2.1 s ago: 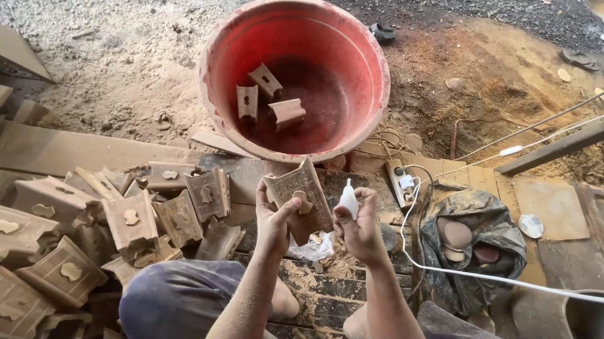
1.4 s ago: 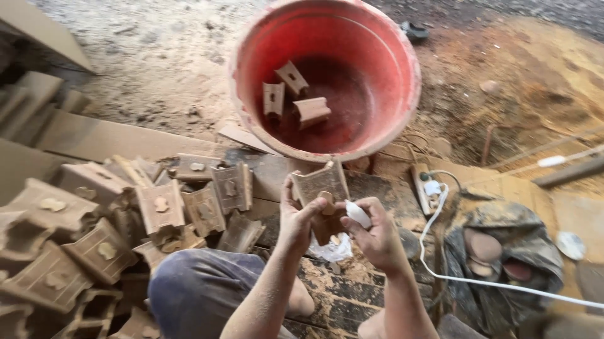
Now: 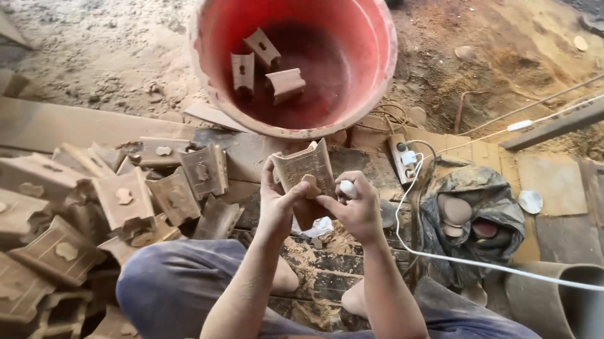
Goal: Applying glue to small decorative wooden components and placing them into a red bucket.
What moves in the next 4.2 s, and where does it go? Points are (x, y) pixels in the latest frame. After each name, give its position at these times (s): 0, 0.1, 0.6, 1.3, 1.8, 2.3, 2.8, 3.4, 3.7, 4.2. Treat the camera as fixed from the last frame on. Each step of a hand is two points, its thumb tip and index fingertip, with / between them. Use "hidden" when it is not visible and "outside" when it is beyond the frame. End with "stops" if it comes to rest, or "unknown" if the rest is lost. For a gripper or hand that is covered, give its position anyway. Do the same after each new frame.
small white glue bottle: (348, 189) (348, 189) (345, 186) (333, 185) (331, 185) (348, 182) (344, 184) (344, 187) (346, 187) (349, 189)
left hand: (305, 186)/(275, 155) (305, 185)/(276, 154) (304, 181)/(276, 150) (302, 180)/(274, 149) (301, 180)/(271, 151) (302, 181)/(271, 149) (306, 184)/(276, 153) (309, 185)/(280, 153) (310, 186)/(281, 154) (314, 187)/(287, 157)
right hand: (316, 197)/(335, 184) (322, 192)/(341, 182) (339, 186)/(338, 178) (333, 186)/(345, 175) (330, 186)/(341, 179) (350, 179)/(348, 174) (340, 179)/(344, 176) (337, 183)/(361, 175) (336, 185)/(363, 177) (339, 184)/(365, 179)

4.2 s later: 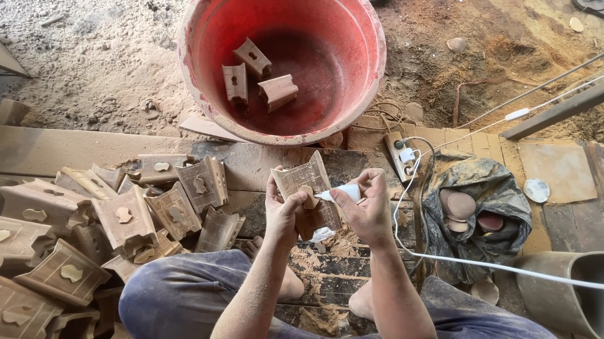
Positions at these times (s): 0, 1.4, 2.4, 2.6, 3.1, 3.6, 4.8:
small white glue bottle: (343, 194) (343, 195) (375, 173) (375, 167) (314, 168) (310, 176) (344, 169)
carved hollow wooden piece: (307, 194) (310, 194) (308, 182) (298, 186) outside (69, 329) (88, 330)
left hand: (308, 194)/(279, 166) (309, 195)/(284, 169) (288, 185)/(272, 162) (277, 193)/(252, 165) outside outside/(39, 325) outside
right hand: (332, 190)/(358, 183) (331, 189)/(357, 187) (385, 164)/(395, 161) (389, 157)/(397, 157) (323, 157)/(338, 152) (319, 169)/(329, 158) (361, 175)/(354, 159)

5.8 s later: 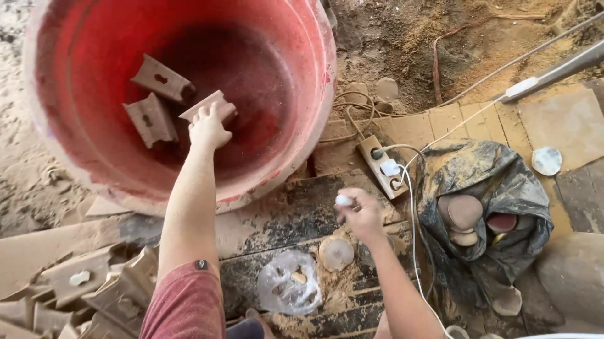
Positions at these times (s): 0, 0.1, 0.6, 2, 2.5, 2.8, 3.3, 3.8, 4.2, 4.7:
small white glue bottle: (344, 201) (331, 208) (329, 213) hidden hidden hidden hidden hidden (329, 228) (329, 228)
carved hollow wooden piece: (210, 110) (210, 109) (214, 123) (266, 238) (249, 241) (293, 264) (306, 273) (288, 250) (295, 252) (294, 255)
small flat wooden ornament: hidden hidden hidden (324, 246) (332, 274) (323, 318) (310, 323) (300, 314) (308, 303) (293, 334)
left hand: (229, 136)/(215, 105) (224, 133)/(211, 102) (226, 131)/(201, 107) outside/(268, 303) (264, 314)/(200, 268) outside/(238, 270) outside/(243, 272) (295, 324)/(221, 266) (302, 329)/(226, 273) (294, 319)/(231, 261)
right hand: (334, 202)/(338, 191) (325, 208)/(330, 198) (326, 205)/(329, 202) (323, 251)/(333, 252) (332, 273)/(324, 266) (320, 315)/(340, 301) (312, 330)/(325, 308) (305, 323)/(304, 305) (315, 310)/(315, 310) outside

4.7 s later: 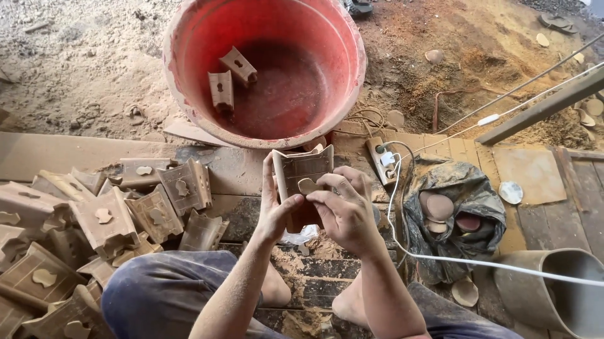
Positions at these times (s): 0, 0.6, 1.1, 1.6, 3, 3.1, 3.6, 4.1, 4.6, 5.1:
small white glue bottle: (335, 172) (335, 172) (335, 172) (335, 172) (335, 172) (332, 169) (306, 134) (272, 207) (285, 209) (275, 205)
carved hollow wooden piece: (303, 186) (305, 189) (306, 189) (306, 191) (279, 182) (279, 180) (277, 181) (284, 185) (290, 186) (291, 186)
small flat wooden ornament: (308, 186) (306, 191) (306, 191) (307, 194) (282, 184) (282, 183) (279, 183) (288, 186) (293, 188) (293, 188)
left hand: (305, 195)/(269, 151) (302, 195)/(275, 155) (302, 194)/(277, 153) (303, 197)/(277, 153) (280, 183)/(251, 151) (280, 182)/(251, 151) (277, 184)/(249, 156) (282, 187)/(257, 167) (286, 189)/(260, 170) (288, 189)/(263, 170)
right hand: (312, 197)/(309, 193) (306, 202)/(309, 178) (312, 199)/(308, 182) (312, 201)/(312, 185) (321, 191)/(340, 172) (322, 186)/(336, 172) (319, 159)/(329, 149) (334, 172)/(336, 171) (327, 175)/(331, 176) (323, 177)/(327, 177)

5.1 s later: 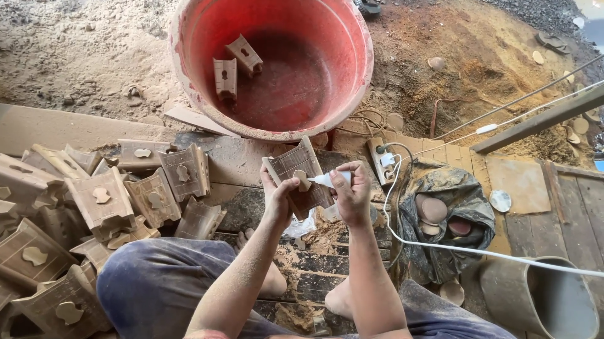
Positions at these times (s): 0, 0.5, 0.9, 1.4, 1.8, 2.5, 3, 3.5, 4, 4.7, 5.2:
small white glue bottle: (331, 179) (330, 181) (330, 184) (344, 169) (338, 187) (319, 197) stops
left hand: (296, 181)/(271, 160) (297, 183)/(272, 160) (298, 183)/(275, 161) (297, 181)/(273, 161) (294, 177)/(265, 150) (298, 177)/(266, 146) (301, 178)/(268, 147) (296, 173)/(268, 149) (296, 173)/(269, 149) (296, 174)/(266, 147) (290, 170)/(264, 143)
right hand: (334, 170)/(337, 171) (331, 173)/(335, 175) (327, 175)/(331, 177) (348, 167)/(354, 158) (321, 180)/(334, 170) (306, 183)/(310, 180) (309, 180)/(312, 180) (308, 181)/(312, 181) (308, 181)/(312, 182) (303, 183)/(318, 188) (307, 183)/(322, 187)

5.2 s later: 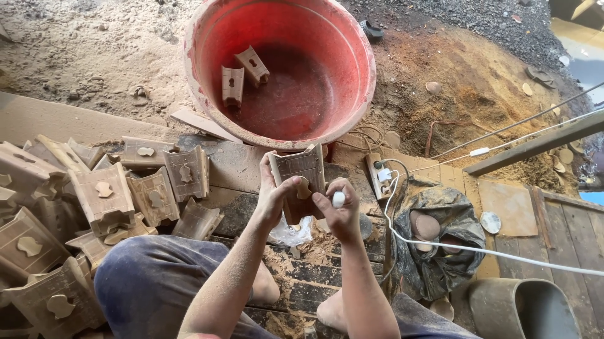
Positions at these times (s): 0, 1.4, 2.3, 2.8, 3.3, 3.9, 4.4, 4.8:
small white glue bottle: (338, 199) (344, 184) (323, 188) (333, 180) (316, 164) (297, 168) (313, 170) (321, 181)
carved hollow wooden piece: (298, 184) (300, 171) (301, 175) (295, 174) (0, 149) (16, 232) (19, 223) (41, 214)
small flat wooden ornament: (302, 188) (306, 167) (309, 170) (304, 170) (10, 140) (21, 225) (24, 218) (45, 212)
left hand: (298, 178)/(274, 150) (289, 164)/(273, 164) (295, 166)/(279, 174) (285, 166)/(265, 169) outside outside outside (90, 121)/(52, 90)
right hand: (312, 192)/(327, 197) (335, 188)/(356, 181) (318, 189)/(326, 186) (329, 182)/(339, 176) (323, 163)/(329, 163) (299, 171)/(305, 159) (307, 176)/(315, 162) (315, 184)/(320, 178)

